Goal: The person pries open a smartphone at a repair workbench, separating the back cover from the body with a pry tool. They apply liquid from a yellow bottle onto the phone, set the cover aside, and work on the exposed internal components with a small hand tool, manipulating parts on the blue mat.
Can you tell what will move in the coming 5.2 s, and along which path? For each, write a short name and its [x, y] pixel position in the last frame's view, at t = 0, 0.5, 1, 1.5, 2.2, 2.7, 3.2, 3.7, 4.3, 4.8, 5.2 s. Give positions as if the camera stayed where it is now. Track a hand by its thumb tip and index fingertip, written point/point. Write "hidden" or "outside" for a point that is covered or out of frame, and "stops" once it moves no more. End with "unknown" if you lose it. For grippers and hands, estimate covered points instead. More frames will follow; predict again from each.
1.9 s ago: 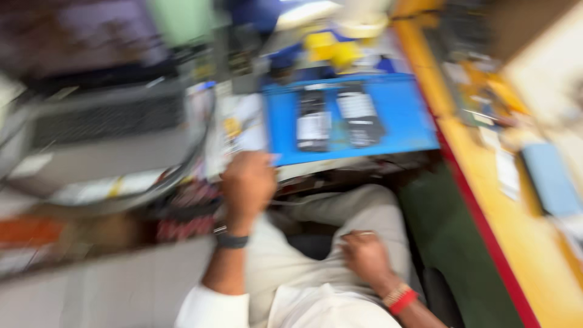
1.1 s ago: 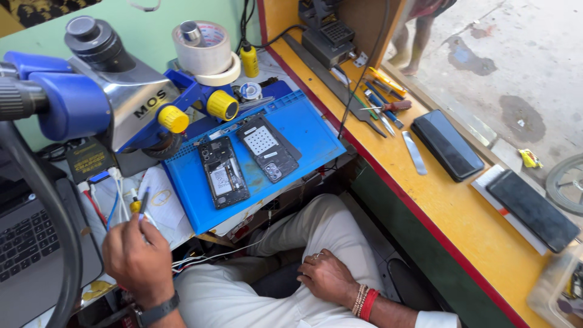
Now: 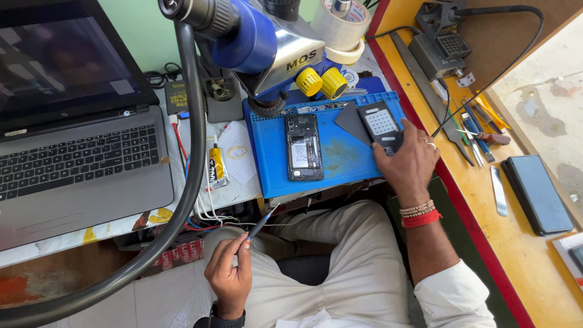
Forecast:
opened black smartphone body: [303, 147] [303, 147] [305, 141] [301, 143] [319, 177] [314, 155] [298, 156] stops
slim dark blue precision screwdriver: [261, 223] [312, 225] [343, 234] [343, 233] [374, 194] [350, 133] [336, 128] [321, 154] [312, 156] [317, 141] [312, 138]
left hand: [246, 240]/[243, 233] [302, 238]/[304, 227] [325, 162]/[284, 131] [316, 163]/[276, 132] [332, 197]/[301, 175] [286, 198]/[278, 185] [291, 199]/[282, 178] [288, 198]/[281, 179] [288, 196]/[278, 178] [290, 193]/[282, 169] [290, 190]/[285, 168]
right hand: [374, 146]/[402, 120] [324, 217]/[318, 198] [341, 236]/[341, 228] [341, 235]/[341, 228] [351, 196]/[346, 185] [338, 140]/[336, 134] [328, 138]/[325, 130] [315, 160]/[329, 133] [301, 163]/[312, 140] [312, 146]/[317, 128] [302, 133]/[301, 124]

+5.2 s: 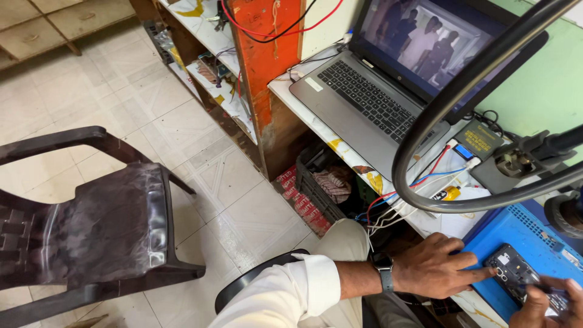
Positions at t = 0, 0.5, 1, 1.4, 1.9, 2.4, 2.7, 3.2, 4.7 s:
slim dark blue precision screwdriver: [549, 291] [551, 292] [556, 291] [558, 297] [567, 309] [565, 310] outside outside [542, 286]
left hand: [469, 289]/[493, 274] [469, 286]/[491, 274] [470, 297]/[492, 275] [484, 304]/[489, 275] [491, 309]/[500, 278] [490, 309]/[501, 282] [490, 316]/[503, 291] [491, 312]/[502, 293] [357, 290]/[361, 251]
right hand: [554, 277]/[562, 271] [547, 274]/[575, 271] [555, 285]/outside [551, 286]/outside [554, 285]/outside [549, 276]/outside [547, 283]/outside [537, 286]/outside [531, 268]/[568, 266]

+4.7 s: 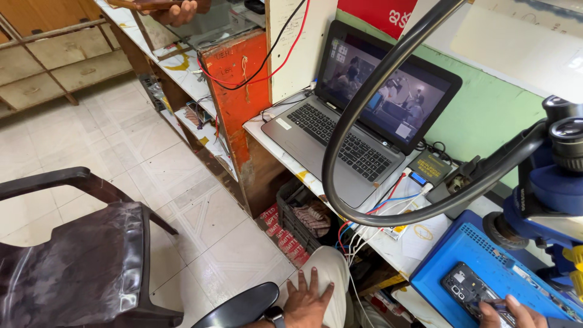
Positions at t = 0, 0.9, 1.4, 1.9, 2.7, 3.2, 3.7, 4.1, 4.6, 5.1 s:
slim dark blue precision screwdriver: [498, 305] [504, 307] [503, 311] [502, 316] outside outside outside outside outside [517, 313]
left hand: [332, 327]/[335, 284] [341, 325]/[337, 276] outside/[332, 281] outside/[333, 288] outside/[333, 291] unknown
right hand: [488, 288]/[517, 283] [494, 286]/[531, 278] [496, 302]/[530, 294] [491, 319]/[533, 306] outside outside outside outside outside [504, 314]/[553, 304]

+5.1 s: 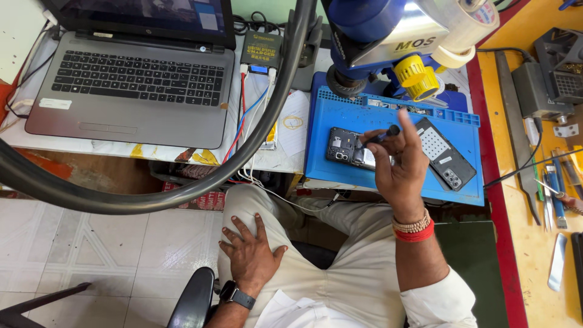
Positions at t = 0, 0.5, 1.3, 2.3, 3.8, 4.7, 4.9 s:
slim dark blue precision screwdriver: [380, 138] [372, 145] [370, 147] [363, 147] [376, 120] [371, 117] [369, 117]
right hand: [372, 144]/[397, 113] [365, 151]/[382, 123] [365, 151]/[381, 124] [356, 154]/[371, 124] [376, 124]/[391, 95] [370, 113]/[378, 93] [366, 115]/[375, 96]

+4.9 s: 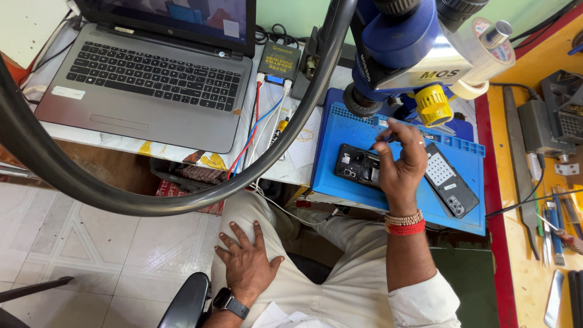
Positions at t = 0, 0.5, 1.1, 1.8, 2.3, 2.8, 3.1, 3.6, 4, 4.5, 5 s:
slim dark blue precision screwdriver: [383, 139] [381, 140] [384, 141] [384, 143] [385, 144] [376, 143] [375, 142] [373, 143] [370, 143] stops
left hand: [280, 259]/[254, 223] [280, 257]/[259, 226] [356, 181]/[357, 133] [351, 190]/[351, 140] [346, 190]/[349, 140] stops
right hand: [379, 138]/[390, 121] [377, 140]/[388, 121] [385, 137]/[390, 115] [379, 146]/[391, 120] [381, 149]/[401, 121] [375, 148]/[395, 120] [372, 148]/[391, 119] [370, 147]/[388, 120] [366, 143]/[378, 122] [364, 141]/[372, 121] [363, 142]/[371, 123]

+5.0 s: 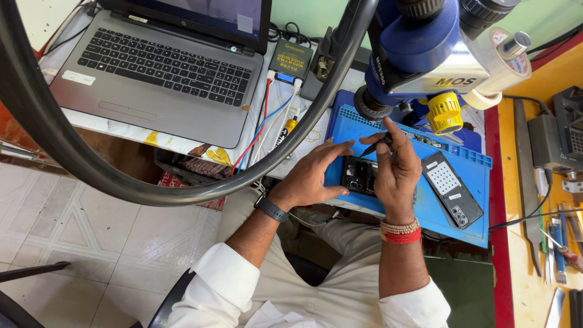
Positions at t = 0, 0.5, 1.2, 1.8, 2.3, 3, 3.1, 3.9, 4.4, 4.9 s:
slim dark blue precision screwdriver: [375, 146] [373, 144] [371, 141] [375, 140] [376, 137] [378, 138] [388, 138] [378, 148] [376, 150] [374, 145]
left hand: [348, 193]/[354, 140] [350, 189]/[352, 144] [347, 183]/[354, 138] [350, 184]/[355, 138] [350, 183]/[356, 138] [350, 184]/[355, 138] [349, 185]/[355, 139] [352, 197]/[353, 134] [352, 196]/[354, 135] [353, 198]/[344, 127]
right hand: [370, 147]/[380, 128] [384, 139]/[386, 121] [380, 140]/[379, 129] [375, 140]/[388, 121] [370, 141]/[385, 121] [377, 148]/[395, 126] [381, 146]/[399, 125] [375, 152]/[397, 126] [369, 151]/[388, 129] [364, 145]/[372, 125]

